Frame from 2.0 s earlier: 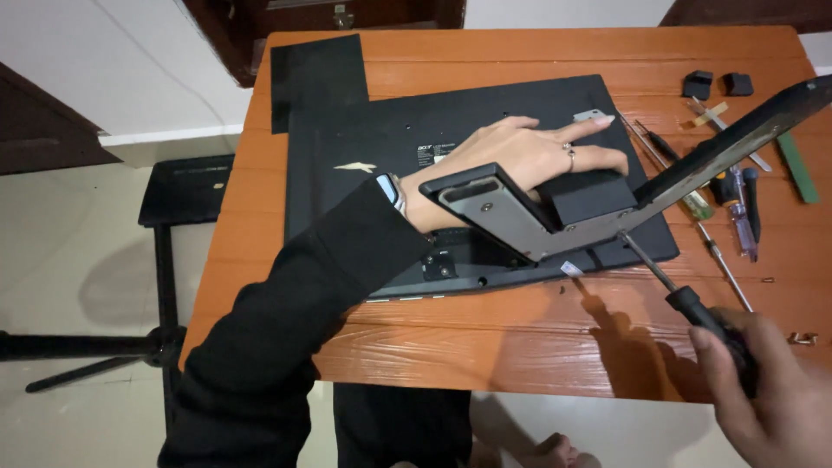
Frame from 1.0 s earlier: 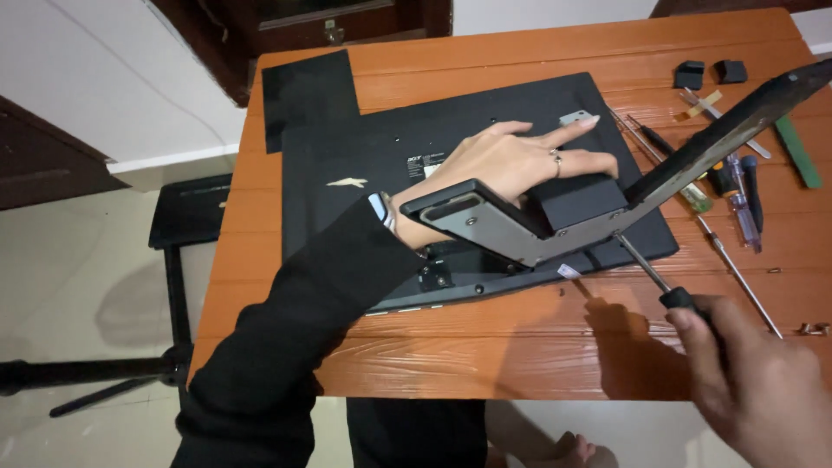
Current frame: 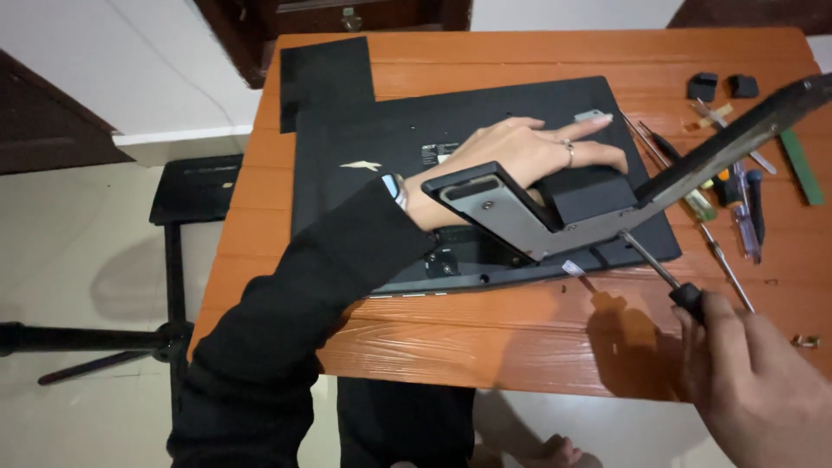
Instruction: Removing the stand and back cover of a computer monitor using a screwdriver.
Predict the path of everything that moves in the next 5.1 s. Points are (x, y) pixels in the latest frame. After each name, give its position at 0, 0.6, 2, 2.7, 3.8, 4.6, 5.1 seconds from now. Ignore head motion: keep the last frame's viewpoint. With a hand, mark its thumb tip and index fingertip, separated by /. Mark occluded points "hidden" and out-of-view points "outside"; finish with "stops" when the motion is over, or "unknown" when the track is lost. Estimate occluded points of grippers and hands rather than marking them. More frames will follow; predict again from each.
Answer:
black-handled screwdriver: (685, 296) (684, 298) (671, 302) (679, 300) (685, 298) (681, 296) (678, 269)
left hand: (541, 223)/(624, 166) (544, 208)/(627, 167) (512, 193)/(622, 166) (507, 179)/(621, 168) (506, 196)/(625, 167) (504, 180)/(624, 170) (518, 199)/(618, 156)
right hand: (688, 325)/(704, 300) (694, 305)/(689, 329) (660, 315)/(692, 302) (693, 303)/(685, 349) (672, 320)/(688, 305) (673, 310)/(691, 289) (691, 270)/(667, 290)

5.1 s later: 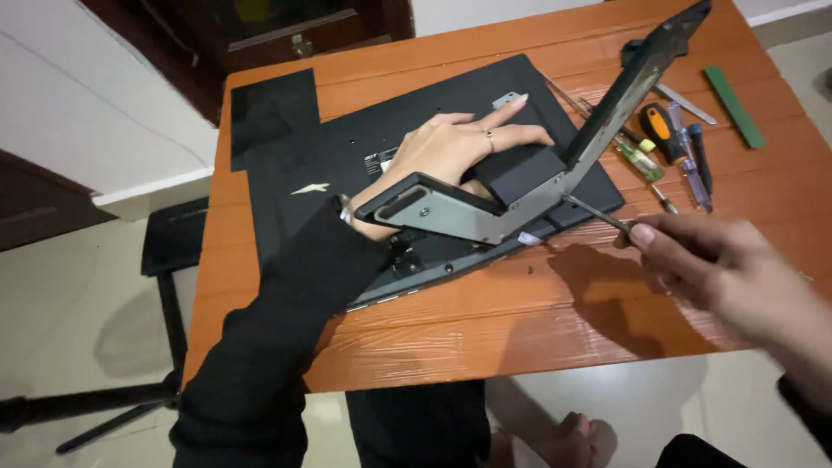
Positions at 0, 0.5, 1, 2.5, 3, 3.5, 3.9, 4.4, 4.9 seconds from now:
black-handled screwdriver: (627, 233) (787, 210) (776, 221) (559, 330) (567, 278) (572, 261) (565, 272) stops
left hand: (463, 193)/(547, 137) (471, 197)/(555, 144) (468, 199)/(551, 144) (524, 196)/(557, 133) (530, 196)/(558, 135) (540, 226)/(557, 133) (545, 235)/(559, 136) (544, 235)/(558, 134) (424, 216)/(455, 146)
right hand: (637, 232)/(622, 255) (738, 210)/(768, 240) (737, 227)/(737, 222) (543, 297)/(529, 277) (540, 252)/(516, 235) (535, 232)/(526, 228) (527, 235)/(526, 226) (527, 238)/(526, 226) (520, 242)/(530, 230)

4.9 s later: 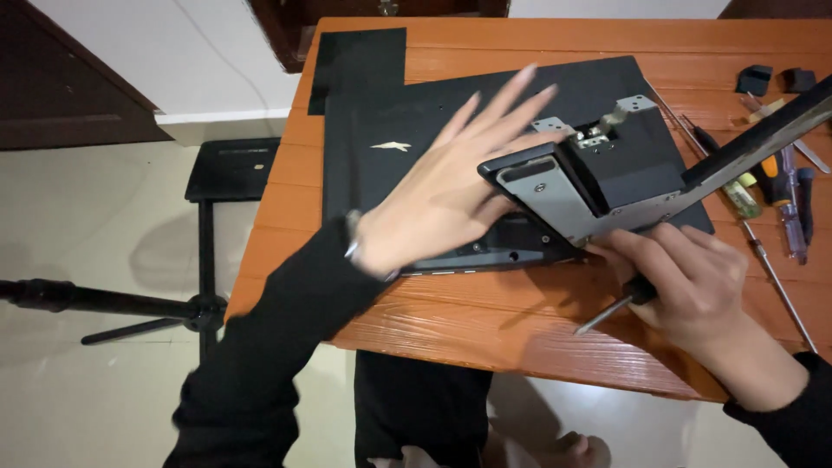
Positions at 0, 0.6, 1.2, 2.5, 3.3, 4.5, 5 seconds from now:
black-handled screwdriver: (638, 291) (641, 285) (645, 280) (659, 309) stops
left hand: (503, 199)/(565, 132) (574, 267)/(543, 266) (582, 253)/(564, 268) (579, 250)/(524, 282) (578, 247)/(551, 262) (576, 249)/(512, 270) (575, 247)/(541, 276)
right hand: (598, 247)/(610, 237) (602, 237)/(609, 234) (605, 236)/(606, 234) (660, 331)/(655, 290) (660, 325)/(656, 287) (669, 331)/(680, 315) (653, 351)/(669, 303)

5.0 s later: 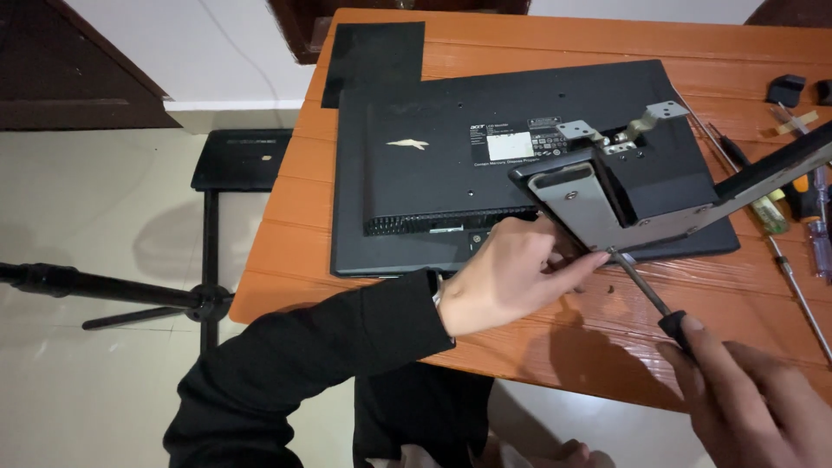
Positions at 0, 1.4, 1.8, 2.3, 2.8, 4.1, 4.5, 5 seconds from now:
black-handled screwdriver: (676, 325) (648, 327) (656, 325) (649, 327) (653, 325) (656, 328) (661, 326) (665, 323)
left hand: (600, 258)/(560, 286) (596, 255)/(573, 274) (596, 255)/(558, 279) (597, 254)/(565, 277) (599, 253)/(576, 269) (597, 252)/(557, 281) (595, 252)/(571, 273) (596, 258)/(555, 284)
right hand: (673, 368)/(693, 320) (651, 406)/(680, 381) (629, 389)/(726, 388) (679, 406)/(689, 405) (644, 395)/(723, 399) (642, 411)/(739, 382) (674, 403)/(716, 368) (684, 385)/(708, 374)

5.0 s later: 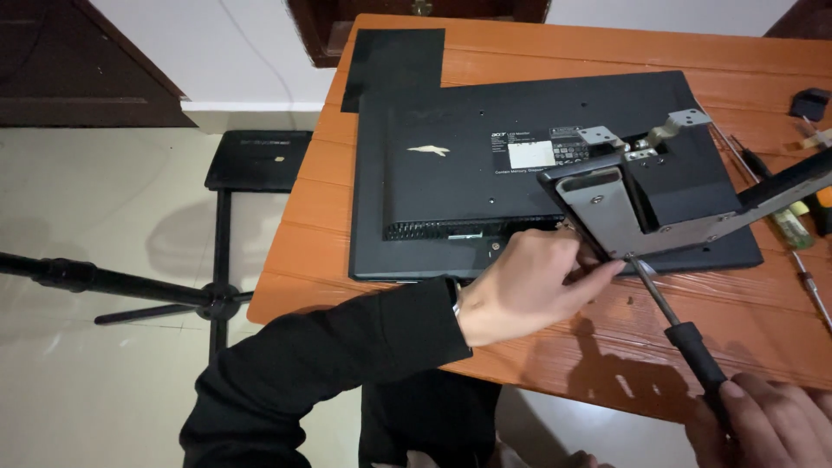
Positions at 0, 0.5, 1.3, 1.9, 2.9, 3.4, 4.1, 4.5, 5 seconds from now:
left hand: (618, 269)/(575, 293) (616, 265)/(564, 291) (616, 267)/(587, 276) (617, 266)/(592, 287) (614, 262)/(550, 278) (612, 260)/(594, 266) (612, 264)/(577, 278) (613, 263)/(563, 281) (622, 268)/(579, 287)
right hand: (701, 398)/(727, 388) (696, 419)/(728, 385) (713, 414)/(727, 387) (730, 403)/(726, 390) (696, 387)/(744, 382) (683, 391)/(733, 367) (694, 369)/(728, 343) (692, 365)/(718, 350) (680, 365)/(711, 348)

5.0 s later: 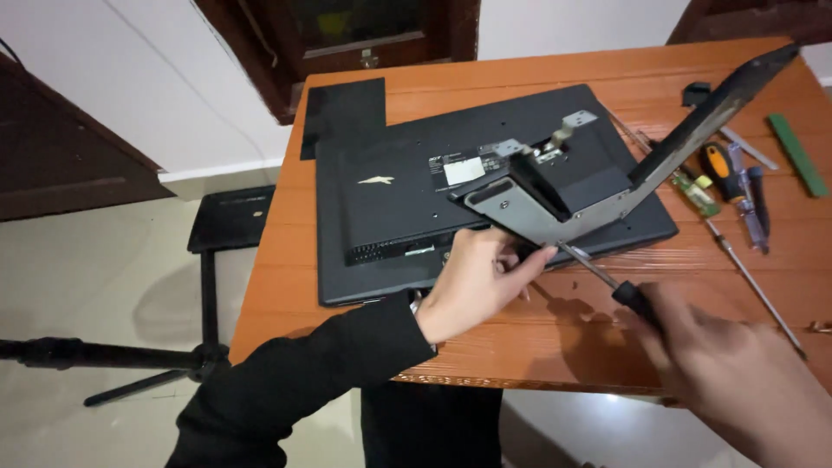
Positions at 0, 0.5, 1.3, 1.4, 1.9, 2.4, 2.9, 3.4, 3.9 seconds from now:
left hand: (549, 253)/(518, 276) (552, 253)/(505, 271) (552, 250)/(511, 263) (553, 250)/(501, 264) (548, 252)/(498, 265) (549, 250)/(535, 251) (547, 251)/(522, 270) (545, 252)/(550, 244) (546, 252)/(545, 253)
right hand: (631, 337)/(655, 316) (633, 322)/(658, 323) (620, 315)/(639, 312) (615, 316)/(637, 316) (630, 307)/(641, 301) (619, 308)/(646, 322) (617, 320)/(641, 300) (618, 313)/(655, 313) (613, 316)/(634, 299)

